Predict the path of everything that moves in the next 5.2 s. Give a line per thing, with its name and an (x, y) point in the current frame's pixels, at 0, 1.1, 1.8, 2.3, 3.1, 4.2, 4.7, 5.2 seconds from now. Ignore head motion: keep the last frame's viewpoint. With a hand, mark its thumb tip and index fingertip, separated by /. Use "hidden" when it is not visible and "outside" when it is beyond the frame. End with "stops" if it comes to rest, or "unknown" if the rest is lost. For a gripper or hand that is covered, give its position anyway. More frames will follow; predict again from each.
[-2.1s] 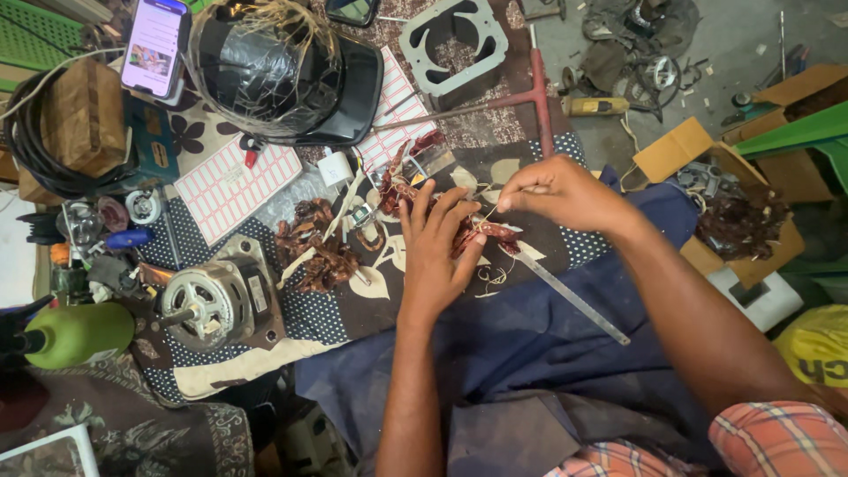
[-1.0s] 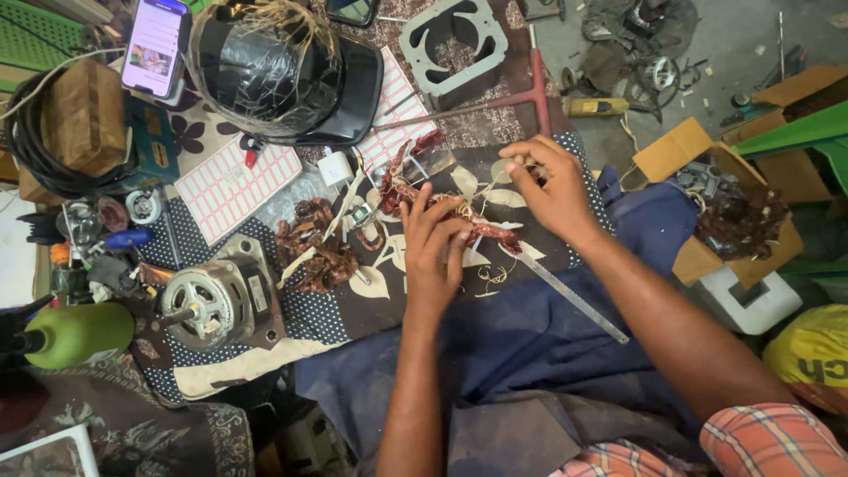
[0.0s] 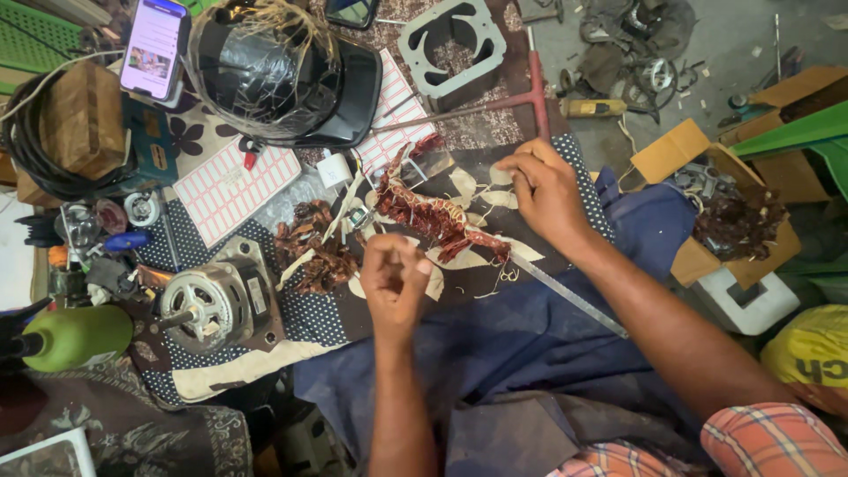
large copper winding bundle: (431, 219) (407, 229) (426, 198) stops
thin beige binding thread: hidden hidden (433, 237) (483, 252) (516, 225) (536, 302) stops
left hand: (427, 257)/(408, 246) (415, 253)/(437, 259) (414, 284)/(417, 293) (463, 304)/(478, 291) (465, 233)/(467, 194) (438, 243)/(444, 210) (369, 244)/(375, 244) (469, 246)/(443, 198)
right hand: (517, 175)/(501, 167) (473, 310)/(483, 282) (496, 213)/(495, 187) (496, 212)/(491, 183) (523, 199)/(516, 200) (519, 418)/(493, 392) (487, 199)/(482, 186) (479, 203)/(480, 210)

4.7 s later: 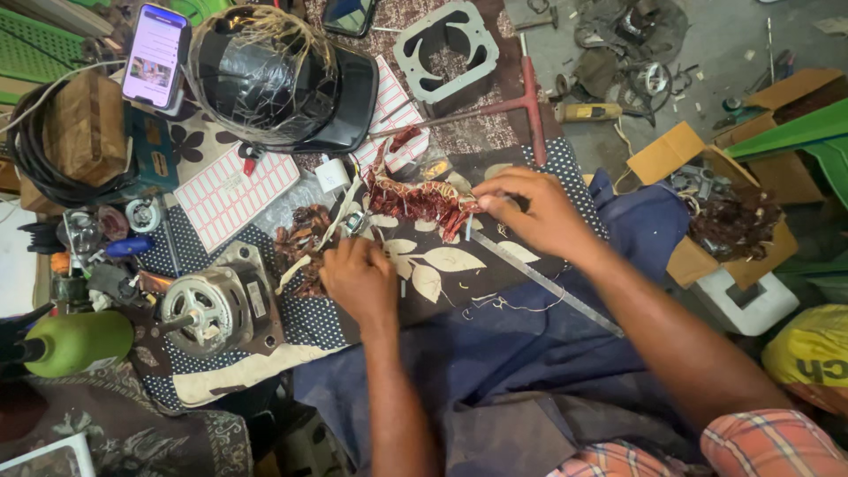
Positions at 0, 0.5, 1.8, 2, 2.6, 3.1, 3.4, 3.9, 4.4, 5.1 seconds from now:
large copper winding bundle: (419, 200) (417, 200) (432, 213) (430, 215) (424, 201) (421, 208) (421, 207) (406, 197) (414, 191) (420, 192)
left hand: (368, 248)/(373, 248) (466, 248)/(440, 201) (440, 262)/(443, 245) (442, 261)/(433, 251) (469, 273)/(463, 236) (438, 271)/(446, 239) (438, 259)/(448, 231) (425, 264)/(428, 227) (448, 270)/(455, 228) (422, 259)/(430, 228)
right hand: (484, 202)/(478, 190) (476, 207)/(477, 214) (476, 243)/(470, 241) (470, 238)/(468, 236) (471, 228)/(474, 231) (468, 227)/(460, 227) (480, 229)/(469, 225) (486, 220)/(479, 220) (498, 208)/(494, 217) (482, 242)/(469, 212)

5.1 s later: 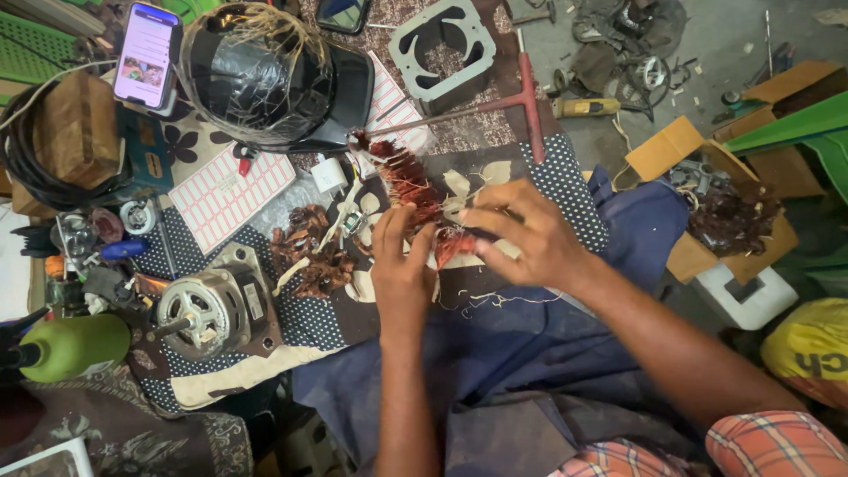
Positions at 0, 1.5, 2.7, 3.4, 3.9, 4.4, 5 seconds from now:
large copper winding bundle: (417, 191) (432, 190) (426, 187) (419, 188) (400, 188) stops
small twisted copper coil piece: hidden hidden (498, 237) (510, 242) (499, 215) (491, 218) (484, 234)
left hand: (421, 258)/(429, 227) (446, 246)/(453, 226) (436, 240)/(459, 211) (427, 241)/(441, 219) (455, 235)/(448, 227) (471, 239)/(472, 217) (475, 239)/(478, 216)
right hand: (480, 241)/(467, 211) (476, 261)/(482, 252) (524, 215)/(527, 204) (524, 258)/(521, 248) (515, 210)/(509, 221) (507, 210)/(502, 223) (505, 247)/(495, 237)

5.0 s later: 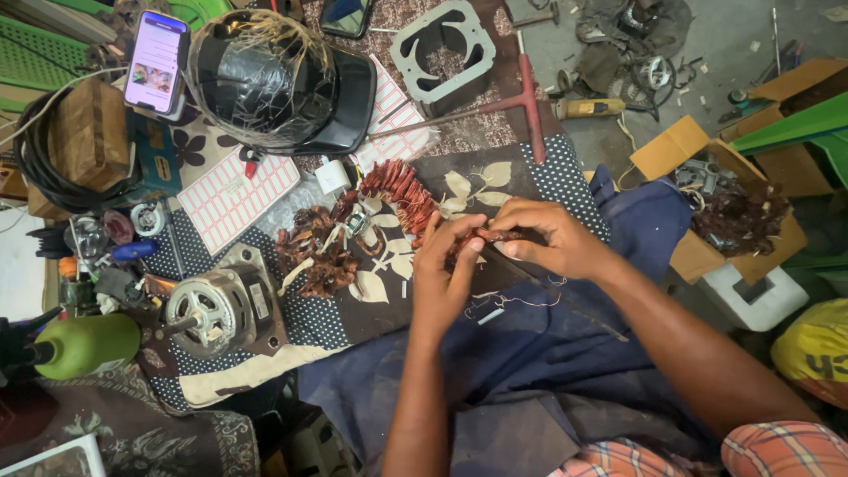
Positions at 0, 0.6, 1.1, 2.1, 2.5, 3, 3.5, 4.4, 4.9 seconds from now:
small twisted copper coil piece: (486, 235) (479, 249) (480, 235) (486, 233) (483, 234) (481, 240) (483, 245) (484, 223) (497, 181)
left hand: (477, 239)/(480, 216) (482, 265)/(485, 236) (474, 243)/(474, 228) (461, 246)/(475, 233) (465, 255)/(471, 247) (455, 251)/(471, 244) (464, 255)/(468, 249) (467, 238)/(460, 222) (405, 255)/(404, 221)
right hand: (507, 247)/(497, 237) (503, 257)/(492, 245) (497, 243)/(493, 239) (497, 242)/(487, 222) (496, 232)/(490, 208) (496, 235)/(492, 231) (499, 241)/(493, 241) (505, 215)/(495, 235) (510, 189)/(502, 177)

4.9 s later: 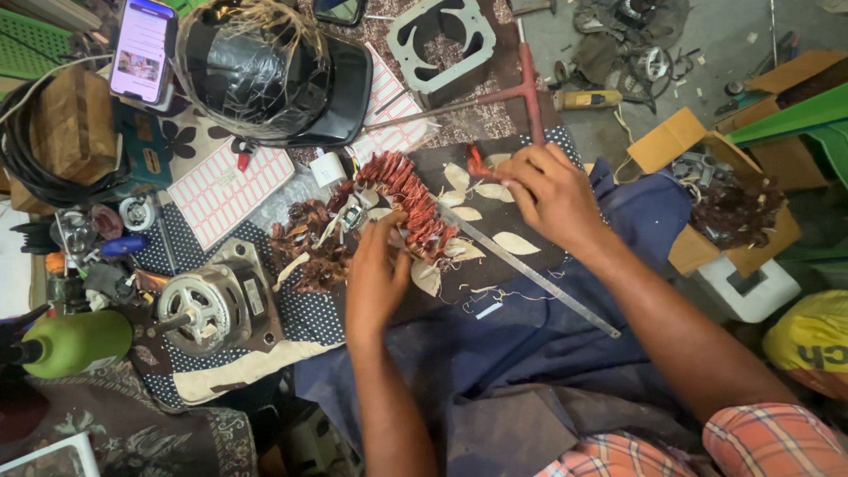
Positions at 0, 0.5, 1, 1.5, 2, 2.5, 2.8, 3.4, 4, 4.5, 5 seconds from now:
white insulation strip: hidden hidden (456, 255) (473, 230) (481, 230) (489, 204) (503, 201) (495, 243) (491, 248) (482, 251) (537, 265)
left hand: (403, 249)/(401, 214) (423, 239)/(398, 206) (427, 226)/(412, 213) (458, 237)/(453, 198) (466, 234)/(456, 197) (471, 235)/(457, 193) (468, 233)/(458, 193) (476, 237)/(458, 204) (480, 238)/(459, 205) stops
right hand: (510, 182)/(501, 170) (518, 195)/(495, 163) (463, 243)/(460, 235) (481, 223)/(477, 219) (485, 232)/(496, 208) (486, 232)/(485, 223) (517, 217)/(509, 208) (506, 227)/(500, 242) (510, 223)/(503, 241) (510, 222)/(505, 240) (504, 221)/(509, 223)

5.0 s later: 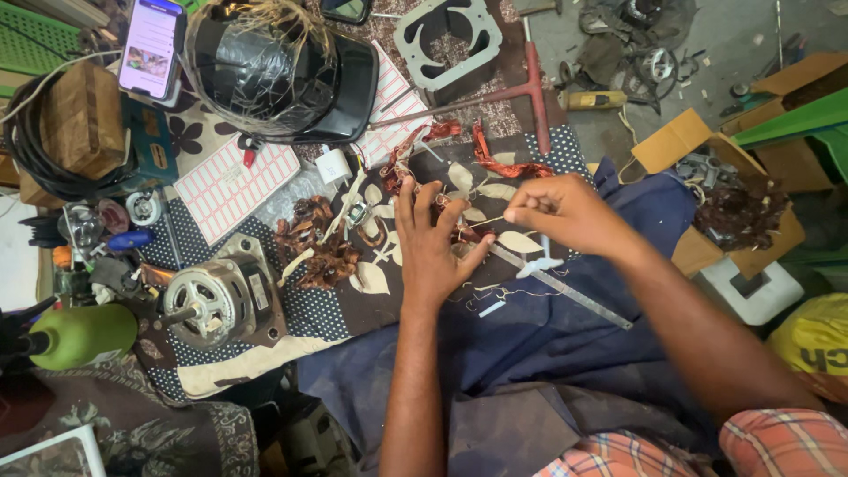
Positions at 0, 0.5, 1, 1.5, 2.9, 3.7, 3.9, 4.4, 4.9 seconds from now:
kinked beige binding thread: (490, 220) (513, 224) (531, 205) (536, 197) (481, 189) (516, 179) (553, 181) (538, 208) (538, 208)
left hand: (490, 237)/(464, 204) (491, 236)/(465, 204) (489, 236)/(463, 204) (488, 243)/(464, 204) (492, 239)/(466, 204) (488, 233)/(447, 196) stops
right hand: (507, 219)/(511, 222) (537, 236)/(571, 227) (583, 169)/(597, 158) (480, 244)/(487, 234) (484, 209)/(491, 226) (561, 144)/(569, 163) (586, 124)/(595, 139) (558, 157)/(548, 133) (462, 232)/(466, 219)

